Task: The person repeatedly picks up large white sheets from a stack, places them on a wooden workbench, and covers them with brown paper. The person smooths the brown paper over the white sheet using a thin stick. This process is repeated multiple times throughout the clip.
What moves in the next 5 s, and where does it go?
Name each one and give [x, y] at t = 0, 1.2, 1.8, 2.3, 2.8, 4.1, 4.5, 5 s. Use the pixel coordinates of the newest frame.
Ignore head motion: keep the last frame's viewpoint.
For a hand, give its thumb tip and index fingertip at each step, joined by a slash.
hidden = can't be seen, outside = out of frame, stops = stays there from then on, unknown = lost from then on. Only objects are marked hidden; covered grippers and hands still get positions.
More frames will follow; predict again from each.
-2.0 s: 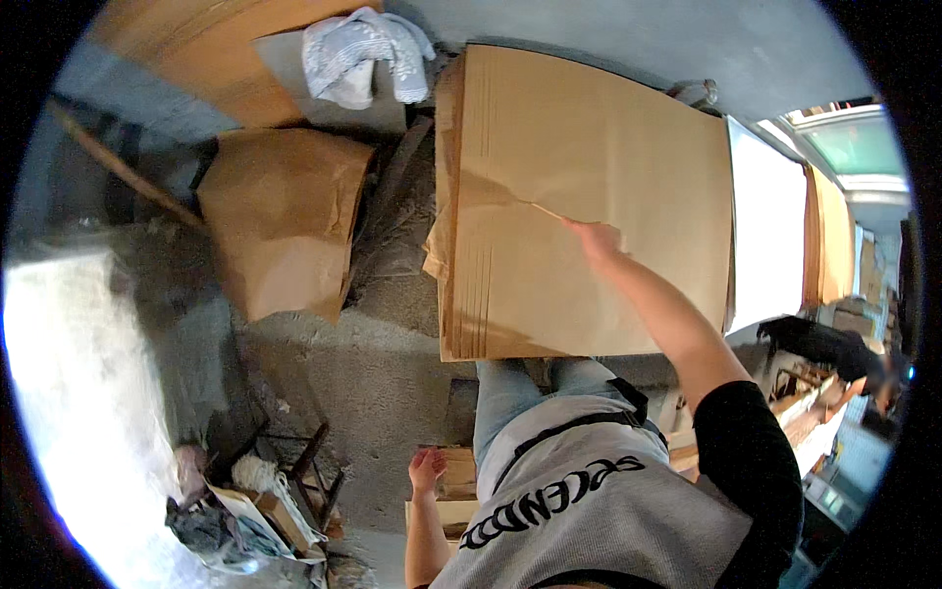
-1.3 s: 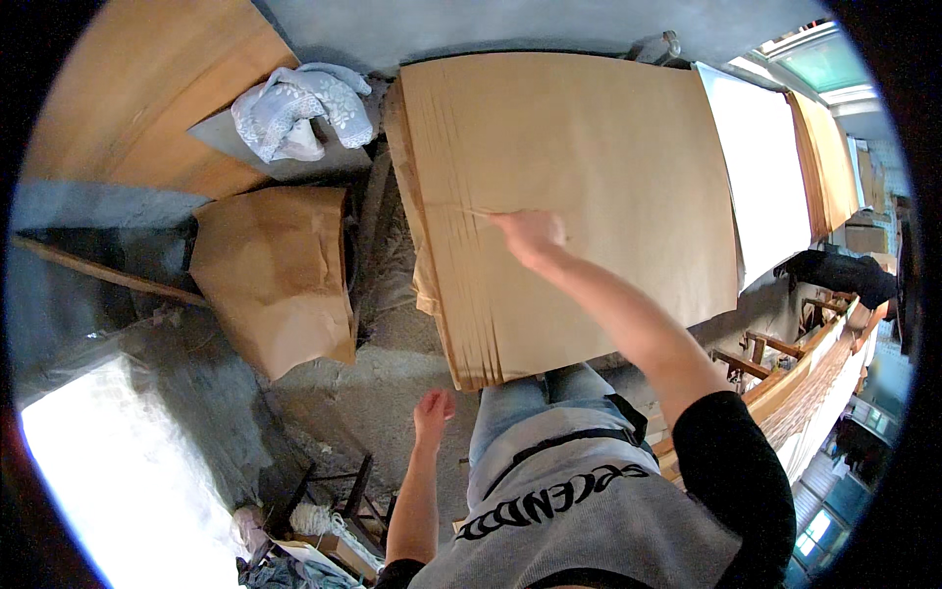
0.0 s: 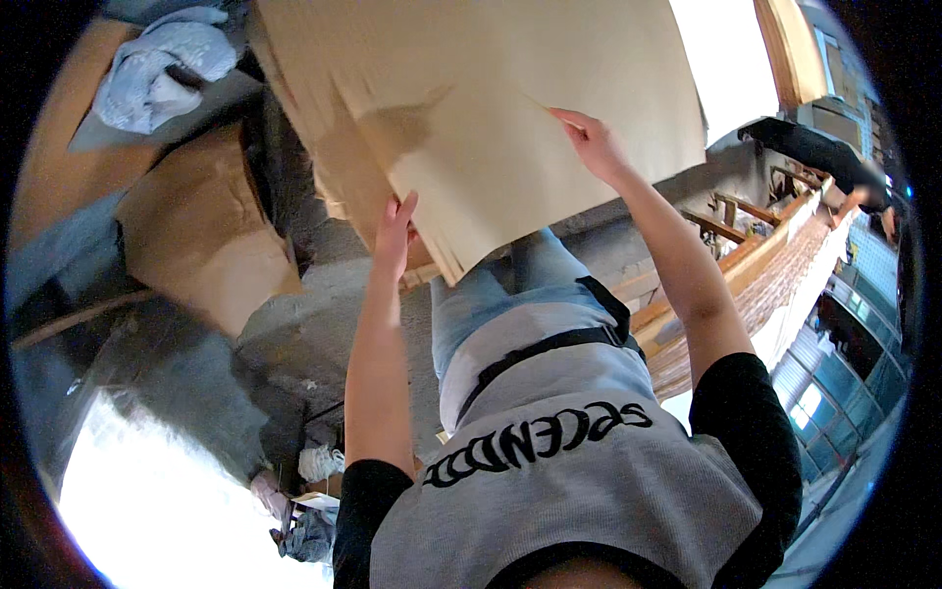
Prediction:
thin wooden stick: [548, 110] [706, 137] [695, 116] [701, 114] [730, 102] [493, 75] [445, 269] [458, 313]
bunch of brown paper sheets: [493, 96] [507, 73] [502, 72] [494, 70] [510, 61] [437, 76] [356, 146] [327, 168]
large white sheet: [729, 52] [729, 52] [729, 52] [791, 65] [829, 91] [672, 66] [574, 81] [525, 81]
left hand: [410, 200]/[411, 194] [447, 251]/[453, 254] [445, 257]/[447, 264] [446, 259]/[446, 263] [453, 247]/[455, 251] [482, 234]/[487, 236] [493, 233]/[493, 233] [474, 242]/[479, 239]
right hand: [570, 125]/[558, 112] [711, 160]/[709, 161] [694, 128]/[693, 131] [700, 126]/[703, 129] [721, 115]/[725, 112] [539, 93]/[538, 91] [467, 247]/[465, 239] [485, 292]/[483, 281]

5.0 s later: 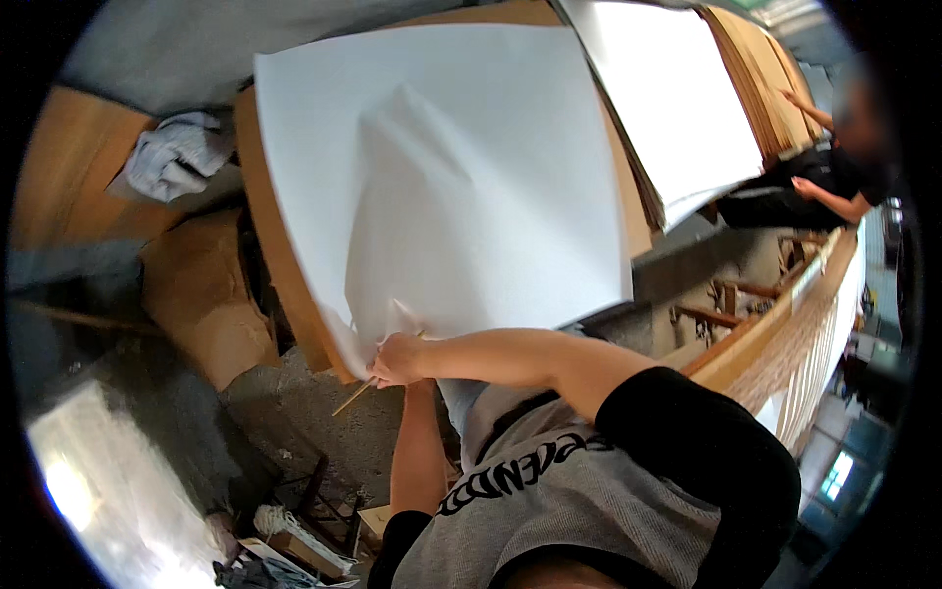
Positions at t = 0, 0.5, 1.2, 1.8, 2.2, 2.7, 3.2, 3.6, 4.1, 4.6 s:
thin wooden stick: [358, 395] [618, 278] [633, 250] [641, 258] [640, 271] [641, 270] [641, 279] [609, 262] [608, 285] [601, 253]
bunch of brown paper sheets: [280, 258] [286, 233] [312, 254] [316, 281] [312, 289] [313, 291] [292, 254] [288, 244] [304, 234] [333, 146]
large white sheet: [449, 184] [497, 168] [476, 177] [453, 200] [455, 213] [457, 217] [473, 198] [493, 201] [514, 178] [560, 173]
left hand: [402, 337]/[409, 336] [392, 337]/[403, 340] [382, 313]/[379, 319] [382, 346]/[385, 352] [377, 352]/[382, 360] [376, 352]/[381, 361] [399, 338]/[408, 338] [392, 343]/[401, 343] [374, 357]/[386, 357] [306, 268]/[321, 275]
right hand: [384, 380]/[387, 371] [604, 285]/[603, 294] [626, 238]/[620, 243] [640, 231]/[636, 235] [633, 245]/[629, 249] [636, 248]/[630, 252] [627, 260]/[626, 268] [600, 276]/[594, 289] [596, 279]/[594, 288] [588, 269]/[581, 285]

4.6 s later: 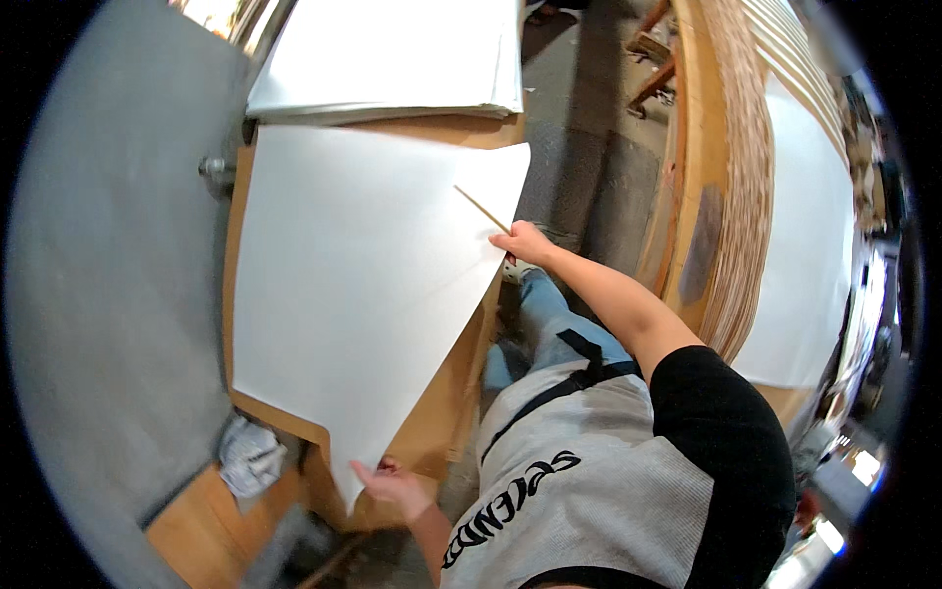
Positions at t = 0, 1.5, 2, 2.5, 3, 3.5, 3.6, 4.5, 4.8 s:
thin wooden stick: [487, 215] hidden [740, 414] [703, 374] [711, 379] [704, 387] [706, 383] [694, 371] [707, 372]
bunch of brown paper sheets: [280, 420] hidden [819, 142] [793, 153] [797, 153] [794, 150] [792, 150] [781, 140] [798, 134]
large white sheet: [361, 272] hidden [819, 291] [795, 263] [797, 260] [797, 254] [794, 251] stops

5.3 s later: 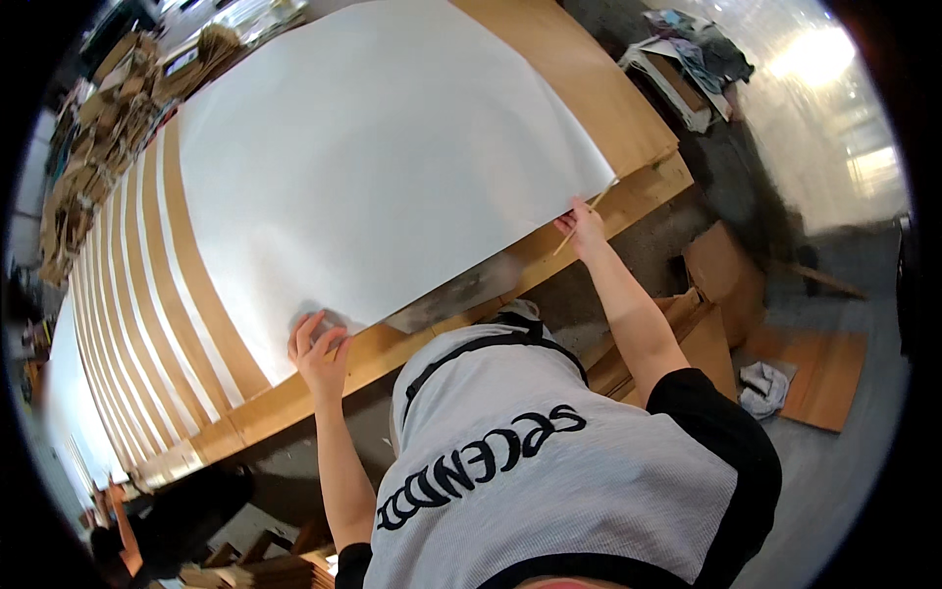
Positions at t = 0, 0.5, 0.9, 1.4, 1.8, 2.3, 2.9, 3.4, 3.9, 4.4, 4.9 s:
thin wooden stick: [584, 216] [583, 215] [573, 199] [526, 300] [548, 357] [649, 384] [713, 389] [705, 419] [709, 403] [709, 394] [707, 396]
left hand: [347, 342]/[341, 336] [347, 348]/[343, 339] [349, 349]/[346, 344] [540, 390]/[535, 389] [626, 350]/[627, 345] [668, 263]/[665, 261] [637, 231]/[630, 230] [666, 231]/[662, 232] [695, 271]/[691, 271] [712, 299]/[706, 299] [721, 345]/[714, 345]
right hand: [576, 196]/[566, 201] [572, 204]/[562, 212] [576, 218]/[578, 231] [545, 288]/[539, 279] [552, 341]/[540, 336] [642, 376]/[636, 381] [706, 397]/[705, 395] [704, 419]/[702, 415] [703, 407]/[703, 405] [702, 399]/[699, 399] [701, 395]/[700, 396]

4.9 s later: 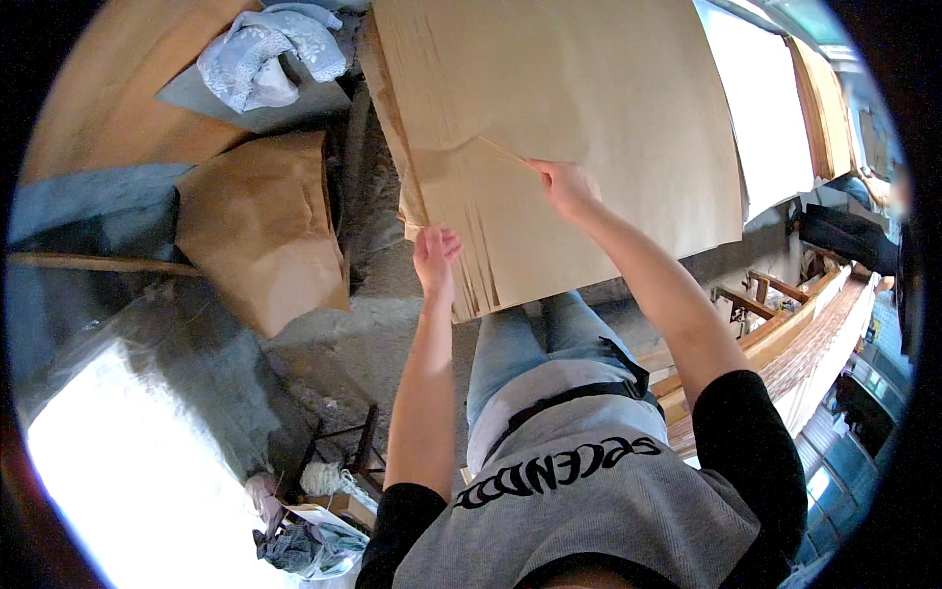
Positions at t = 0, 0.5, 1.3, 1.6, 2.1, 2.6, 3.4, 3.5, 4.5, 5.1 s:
thin wooden stick: [509, 153] [630, 214] [698, 210] [730, 206] [731, 188] [682, 207] [512, 273] [508, 283] [705, 242] [704, 215]
bunch of brown paper sheets: [567, 133] [564, 151] [535, 158] [534, 137] [538, 143] [538, 145] [444, 139] [437, 143] [385, 257] [391, 241]
large white sheet: [758, 103] [758, 103] [758, 103] [758, 103] [758, 103] [742, 110] [634, 154] [629, 148] [579, 157] [570, 150]
left hand: [434, 229]/[441, 227] [448, 194]/[451, 195] [536, 279]/[539, 283] [524, 293]/[524, 296] [521, 301]/[518, 306] [533, 301]/[536, 303] [567, 282]/[569, 282] [569, 283]/[571, 283] [545, 295]/[551, 299] [515, 311]/[525, 311]
right hand: [545, 177]/[530, 165] [642, 245]/[640, 231] [710, 230]/[708, 230] [732, 224]/[731, 227] [734, 200]/[734, 202] [752, 187]/[751, 190] [555, 274]/[548, 259] [550, 284]/[543, 269] [696, 238]/[688, 237] [712, 215]/[704, 216]

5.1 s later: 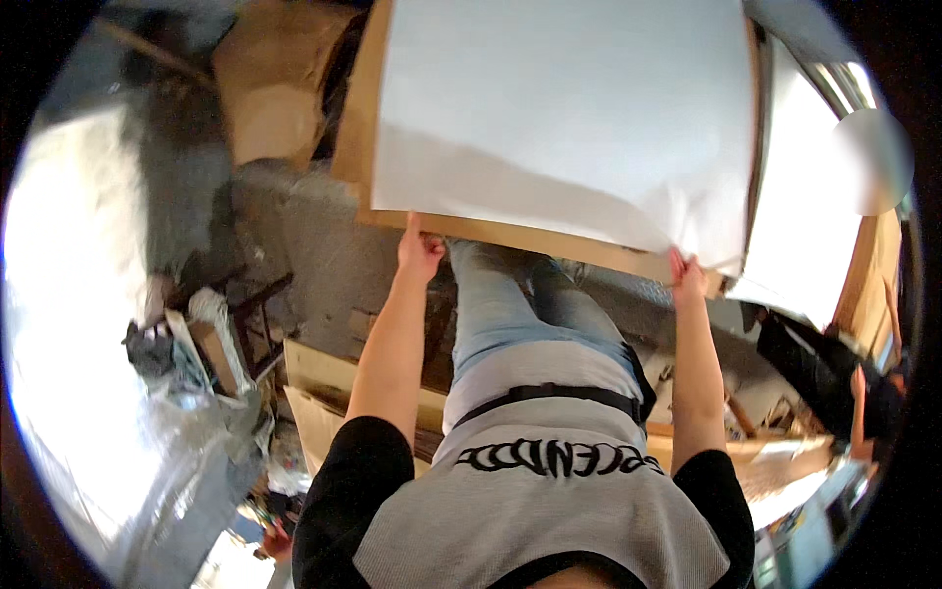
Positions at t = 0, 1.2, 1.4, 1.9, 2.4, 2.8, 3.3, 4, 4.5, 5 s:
thin wooden stick: [684, 250] [686, 293] [662, 303] [650, 282] [668, 267] [739, 396] outside [495, 569] [440, 474] [443, 452]
bunch of brown paper sheets: [368, 125] [377, 125] [359, 81] [341, 58] outside [756, 215] hidden hidden [615, 566] [629, 540]
large white sheet: [567, 110] [561, 137] [571, 118] [577, 122] [639, 117] [780, 312] hidden outside [550, 588] [568, 565]
left hand: [412, 214]/[425, 224] [406, 215]/[414, 222] [406, 214]/[418, 219] [383, 201]/[393, 207] [323, 137]/[336, 144] unknown
right hand: [694, 255]/[684, 252] [689, 293]/[681, 294] [665, 280]/[653, 282] [640, 268]/[631, 277] [641, 268]/[624, 277] [730, 387]/[717, 367] outside outside [449, 482]/[449, 470] [452, 458]/[451, 450]

